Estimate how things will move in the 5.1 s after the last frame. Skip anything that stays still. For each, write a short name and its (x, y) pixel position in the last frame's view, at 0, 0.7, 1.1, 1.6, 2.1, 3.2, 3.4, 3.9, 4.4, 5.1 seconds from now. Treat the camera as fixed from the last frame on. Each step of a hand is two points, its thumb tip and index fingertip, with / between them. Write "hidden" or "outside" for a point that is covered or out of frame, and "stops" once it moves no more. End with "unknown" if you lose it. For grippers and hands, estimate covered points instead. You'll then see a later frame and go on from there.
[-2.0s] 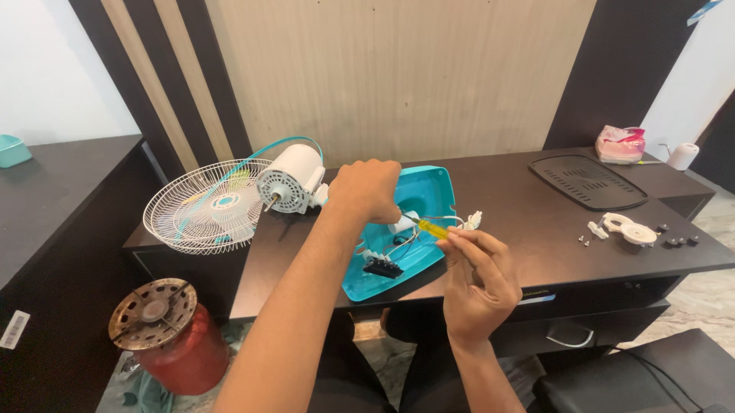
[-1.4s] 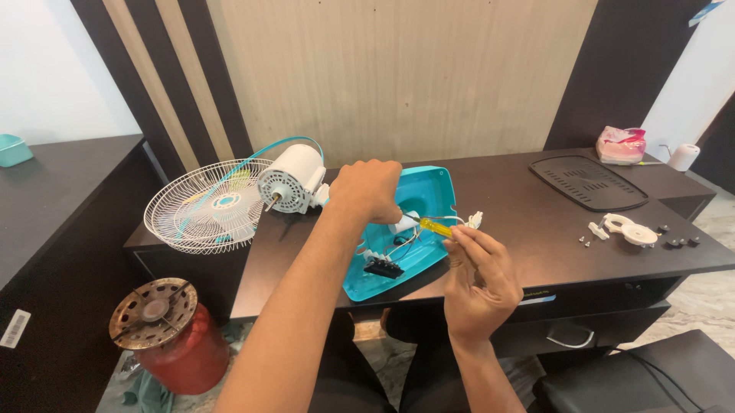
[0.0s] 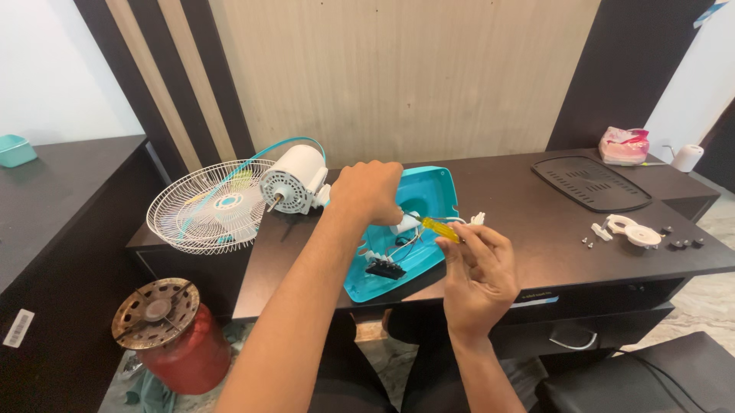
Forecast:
yellow-handled screwdriver: (435, 227) (481, 250) (438, 274) (436, 273) (407, 270) (626, 246) (624, 243) (625, 245) (482, 251) (447, 239)
left hand: (387, 217)/(388, 189) (392, 219)/(407, 158) (393, 279)/(396, 242) (373, 245)/(383, 239) (361, 250)/(375, 243) (377, 258)/(391, 243) (382, 256)/(398, 239) (386, 222)/(389, 193) (332, 224)/(338, 209) (349, 235)/(364, 230)
right hand: (441, 240)/(455, 223) (462, 240)/(461, 236) (423, 276)/(416, 266) (416, 271)/(415, 264) (398, 278)/(405, 268) (597, 247)/(608, 243) (593, 247)/(605, 243) (592, 250)/(606, 248) (460, 246)/(467, 225) (424, 236)/(431, 207)

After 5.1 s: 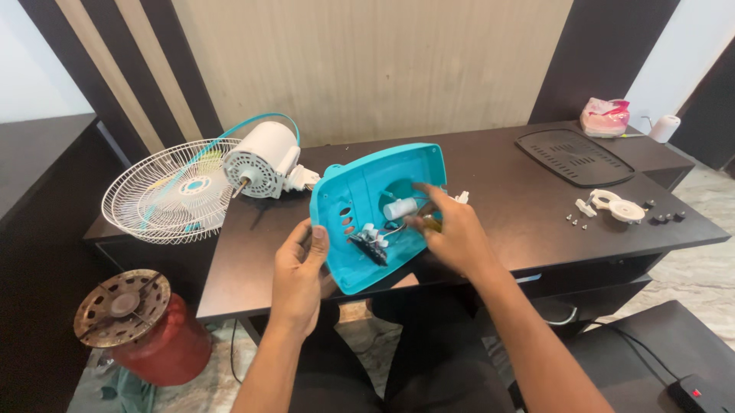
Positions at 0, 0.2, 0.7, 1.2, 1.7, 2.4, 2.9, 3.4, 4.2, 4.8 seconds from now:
yellow-handled screwdriver: (430, 224) (433, 242) (456, 235) (425, 274) (464, 240) (511, 200) (515, 185) (521, 182) (414, 224) (397, 243)
teal plastic fan base: (377, 213) (384, 210) (400, 196) (408, 192) (426, 163) (457, 141) stops
white fan motor: (262, 159) (262, 159) (262, 159) (265, 158) (256, 157) (282, 189) (328, 226) stops
left hand: (320, 226)/(338, 219) (335, 228)/(348, 220) (385, 228)/(379, 211) (286, 170)/(225, 165) (240, 178)/(239, 182) (306, 218)/(313, 240) (392, 258)/(386, 287) (327, 212)/(302, 203) (340, 225)/(334, 198) (329, 228)/(350, 200)
right hand: (404, 222)/(412, 189) (398, 252)/(408, 218) (435, 231)/(432, 213) (390, 275)/(408, 255) (437, 237)/(450, 231) (487, 198)/(501, 188) (500, 185)/(514, 173) (503, 176)/(503, 180) (410, 217)/(411, 221) (385, 234)/(391, 234)

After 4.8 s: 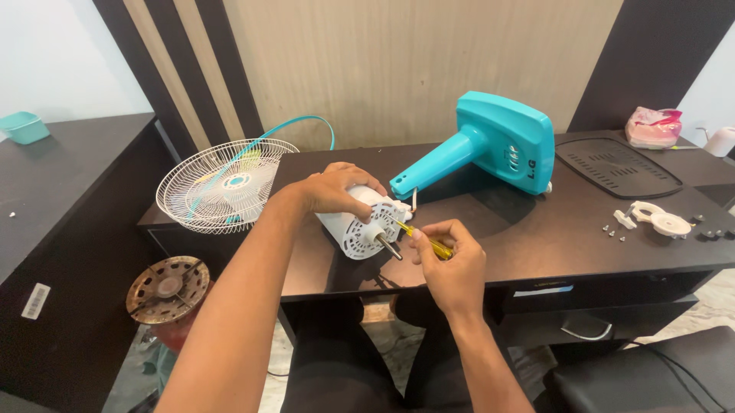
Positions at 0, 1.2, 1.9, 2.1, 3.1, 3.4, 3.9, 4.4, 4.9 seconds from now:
yellow-handled screwdriver: (427, 241) (413, 241) (395, 236) (406, 245) (410, 245) (415, 251) (404, 246) (423, 246) (424, 250)
right hand: (416, 231)/(421, 232) (401, 236)/(405, 227) (396, 246)/(393, 232) (395, 242)/(402, 222) (395, 241)/(401, 225) (402, 240)/(404, 241) (392, 241)/(395, 228) (411, 234)/(413, 233) (413, 233)/(415, 238)

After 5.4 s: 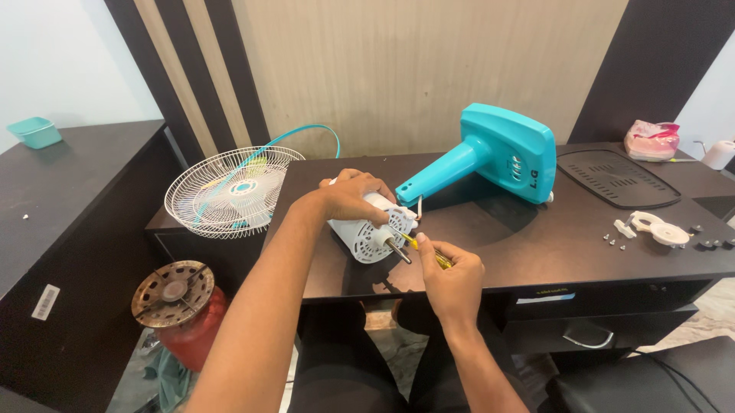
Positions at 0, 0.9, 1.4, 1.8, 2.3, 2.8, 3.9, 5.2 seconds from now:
yellow-handled screwdriver: (431, 254) (422, 250) (404, 243) (424, 250) (421, 251) (432, 239) (418, 238) (419, 235)
right hand: (419, 236)/(420, 242) (412, 237)/(416, 234) (406, 247)/(404, 233) (415, 244)/(418, 234) (414, 252)/(404, 242) (420, 239)/(431, 215) (419, 245)/(432, 242) (425, 241)/(435, 230)

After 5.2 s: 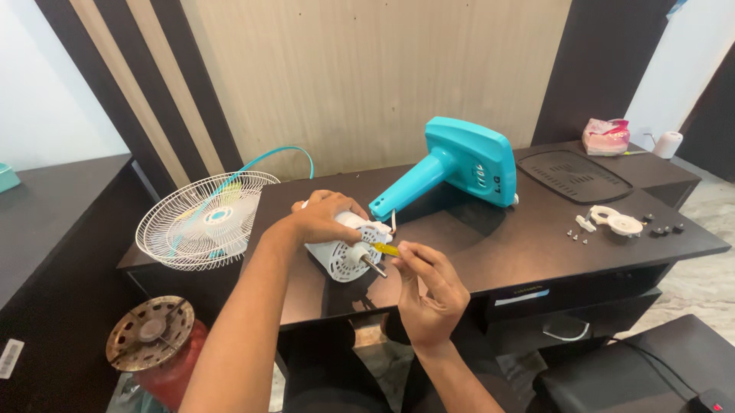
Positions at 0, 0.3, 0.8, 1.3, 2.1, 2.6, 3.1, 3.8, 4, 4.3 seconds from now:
yellow-handled screwdriver: (387, 249) (390, 247) (387, 247) (389, 243) (387, 249) (388, 250) (390, 246) (411, 247) (389, 242) (385, 240)
right hand: (395, 254)/(402, 243) (396, 253)/(407, 240) (393, 256)/(403, 245) (398, 254)/(406, 240) (392, 257)/(404, 245) (390, 258)/(402, 245) (395, 256)/(405, 242) (393, 233)/(390, 236) (369, 240)/(373, 240) (366, 236)/(368, 239)

